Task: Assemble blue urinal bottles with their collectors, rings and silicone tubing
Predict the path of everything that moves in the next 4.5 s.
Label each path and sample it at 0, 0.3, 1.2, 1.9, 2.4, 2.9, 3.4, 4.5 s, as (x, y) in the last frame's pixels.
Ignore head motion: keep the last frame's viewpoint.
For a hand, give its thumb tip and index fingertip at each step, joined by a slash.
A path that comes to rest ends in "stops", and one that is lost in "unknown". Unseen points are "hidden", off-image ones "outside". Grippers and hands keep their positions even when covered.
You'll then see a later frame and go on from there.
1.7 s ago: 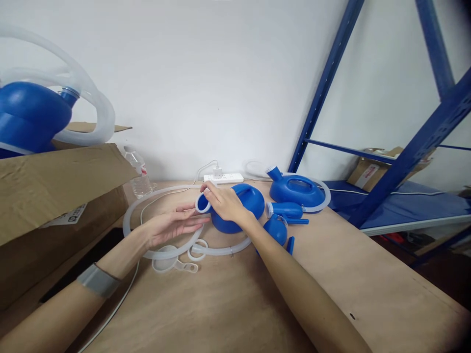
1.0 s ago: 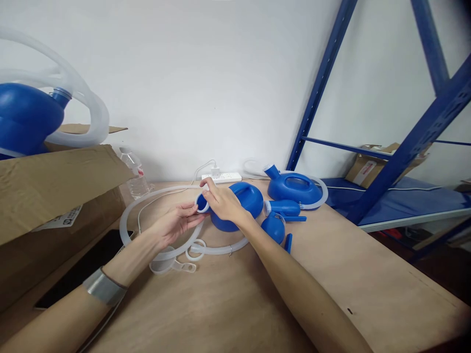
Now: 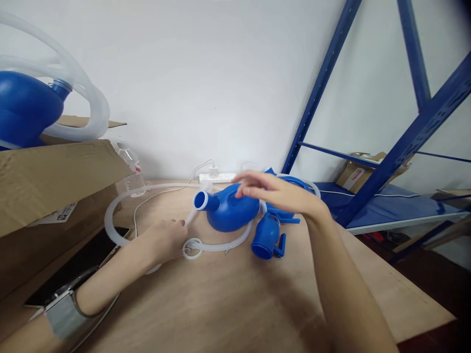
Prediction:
blue collector cup with handle: (267, 236) (265, 239) (233, 237) (226, 247) (217, 255) (222, 249) (224, 248) (225, 244)
white ring: (193, 248) (191, 250) (182, 238) (196, 225) (212, 225) (220, 221) (225, 221) (224, 221)
left hand: (182, 245)/(178, 248) (187, 246)/(185, 247) (184, 247)/(209, 204) (199, 233)/(210, 215) (216, 231)/(223, 218) (216, 245)/(227, 215) (220, 235)/(218, 226) (223, 242)/(218, 225)
right hand: (244, 192)/(231, 186) (281, 246)/(254, 230) (232, 209)/(217, 219) (213, 236)/(211, 227) (207, 236)/(202, 214) (230, 207)/(209, 211) (225, 207)/(208, 211) (230, 206)/(204, 220)

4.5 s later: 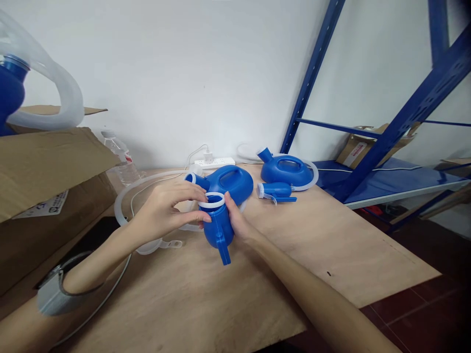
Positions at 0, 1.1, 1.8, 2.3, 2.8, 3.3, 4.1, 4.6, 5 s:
blue collector cup with handle: (217, 224) (221, 225) (222, 222) (222, 223) (224, 222) (223, 219) (221, 218) (222, 237) (221, 236)
white ring: (212, 200) (218, 204) (223, 203) (221, 204) (224, 205) (223, 199) (219, 197) (203, 231) (202, 231)
translucent lid with strap: (151, 246) (151, 246) (151, 246) (151, 246) (151, 246) (151, 246) (151, 246) (154, 244) (158, 236)
left hand: (213, 221)/(209, 206) (215, 217)/(214, 210) (215, 214)/(226, 209) (214, 215)/(223, 216) (215, 220)/(231, 206) (215, 215)/(226, 201) (215, 212)/(213, 193) (167, 249)/(174, 237) (156, 245)/(172, 234)
right hand: (222, 187)/(199, 203) (224, 193)/(210, 201) (231, 188)/(212, 198) (230, 189)/(215, 201) (230, 191)/(217, 196) (230, 186)/(216, 192) (211, 201)/(214, 190) (198, 246)/(196, 220) (198, 249)/(197, 220)

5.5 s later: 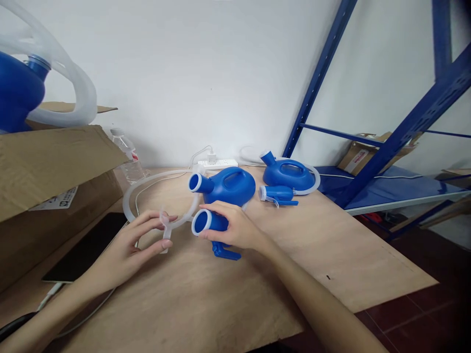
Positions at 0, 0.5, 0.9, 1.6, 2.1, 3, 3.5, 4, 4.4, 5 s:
blue collector cup with handle: (217, 227) (219, 226) (222, 227) (223, 227) (223, 227) (221, 225) (207, 210) (203, 220) (202, 223) (204, 224)
white ring: (201, 222) (210, 207) (212, 207) (213, 207) hidden hidden hidden hidden hidden hidden
translucent lid with strap: (166, 230) (202, 202) (214, 203) (218, 203) (218, 203) (209, 202) (194, 187) (197, 195) (200, 204) (201, 208)
left hand: (168, 239)/(175, 224) (209, 203)/(188, 210) (218, 217)/(221, 196) (219, 218)/(217, 195) (217, 218)/(218, 194) (214, 209)/(212, 196) (201, 190)/(193, 184) (203, 203)/(211, 196) (206, 215)/(213, 211) (210, 218)/(214, 214)
right hand: (196, 236)/(196, 208) (214, 203)/(201, 195) (218, 200)/(207, 192) (223, 197)/(210, 191) (221, 196)/(211, 193) (221, 199)/(207, 190) (215, 209)/(208, 186) (210, 211)/(199, 204) (216, 201)/(208, 215) (216, 211)/(203, 205)

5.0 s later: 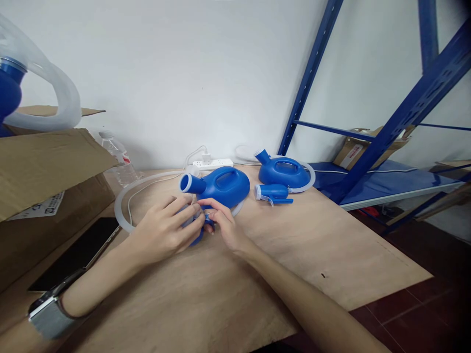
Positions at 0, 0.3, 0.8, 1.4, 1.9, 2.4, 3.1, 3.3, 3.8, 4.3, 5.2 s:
blue collector cup with handle: (195, 227) (197, 226) (194, 223) (188, 228) (195, 223) (252, 221) (257, 209) (258, 209) (214, 226) (154, 214) (154, 223)
translucent lid with strap: (188, 211) (189, 211) (188, 210) (185, 207) (186, 206) (232, 225) (242, 213) (242, 213) (194, 226) (119, 221) (117, 229)
left hand: (200, 220)/(205, 216) (201, 222)/(202, 220) (206, 226)/(202, 219) (199, 215)/(197, 219) (200, 215)/(202, 191) (163, 231)/(166, 219) (144, 220)/(157, 212) (143, 226)/(168, 216) (174, 245)/(179, 221) (148, 222)/(142, 207) (147, 231)/(141, 218)
right hand: (207, 212)/(195, 207) (205, 211)/(192, 210) (207, 205)/(197, 197) (199, 206)/(197, 196) (205, 198)/(203, 201) (237, 207)/(243, 217) (256, 190)/(254, 187) (261, 191)/(258, 188) (218, 229)/(224, 220) (179, 220)/(186, 200) (205, 229)/(206, 222)

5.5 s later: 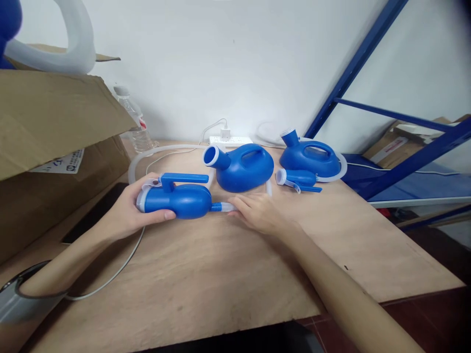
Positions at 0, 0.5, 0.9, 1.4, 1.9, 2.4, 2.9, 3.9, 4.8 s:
blue collector cup with handle: (180, 199) (183, 210) (189, 208) (193, 211) (196, 219) (203, 233) (208, 230) (214, 226) (317, 131)
translucent lid with strap: (142, 198) (142, 210) (151, 211) (159, 217) (160, 220) (167, 249) (175, 244) (188, 235) (315, 121)
translucent corrugated tube: (133, 168) (136, 168) (136, 170) (135, 175) (134, 175) (134, 176) (134, 177) (131, 179) (119, 179)
left hand: (175, 208)/(168, 189) (183, 225)/(164, 198) (190, 219)/(178, 195) (185, 211)/(187, 203) (193, 232)/(189, 211) (189, 243)/(203, 217) unknown
right hand: (228, 210)/(229, 205) (227, 215)/(238, 211) (222, 208)/(227, 207) (230, 205)/(231, 211) (230, 218)/(228, 218) (225, 221)/(223, 216) (230, 210)/(228, 210) (229, 212)/(222, 203) (286, 117)/(286, 117)

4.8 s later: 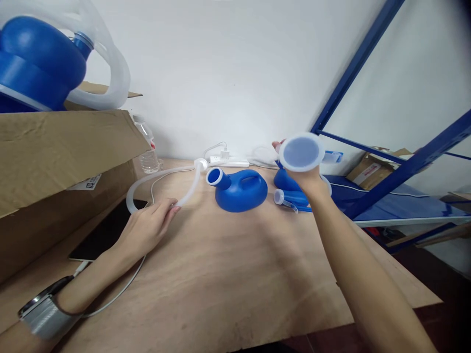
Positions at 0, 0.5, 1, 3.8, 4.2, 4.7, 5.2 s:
blue urinal bottle: (241, 191) (241, 191) (241, 191) (250, 197) stops
blue collector cup with handle: (303, 159) (235, 154) hidden (242, 167) stops
translucent lid with strap: (301, 152) (218, 159) hidden hidden hidden hidden hidden
translucent corrugated tube: (132, 196) (156, 187) (133, 182) (178, 122) (123, 159) (139, 209) (128, 171)
left hand: (176, 207)/(175, 208) (144, 197)/(151, 198) (117, 191)/(134, 196) (188, 180)/(204, 152) (226, 186)/(215, 176) (233, 189)/(229, 173) (234, 186)/(224, 171)
right hand: (278, 147)/(278, 146) (251, 154)/(250, 148) unknown

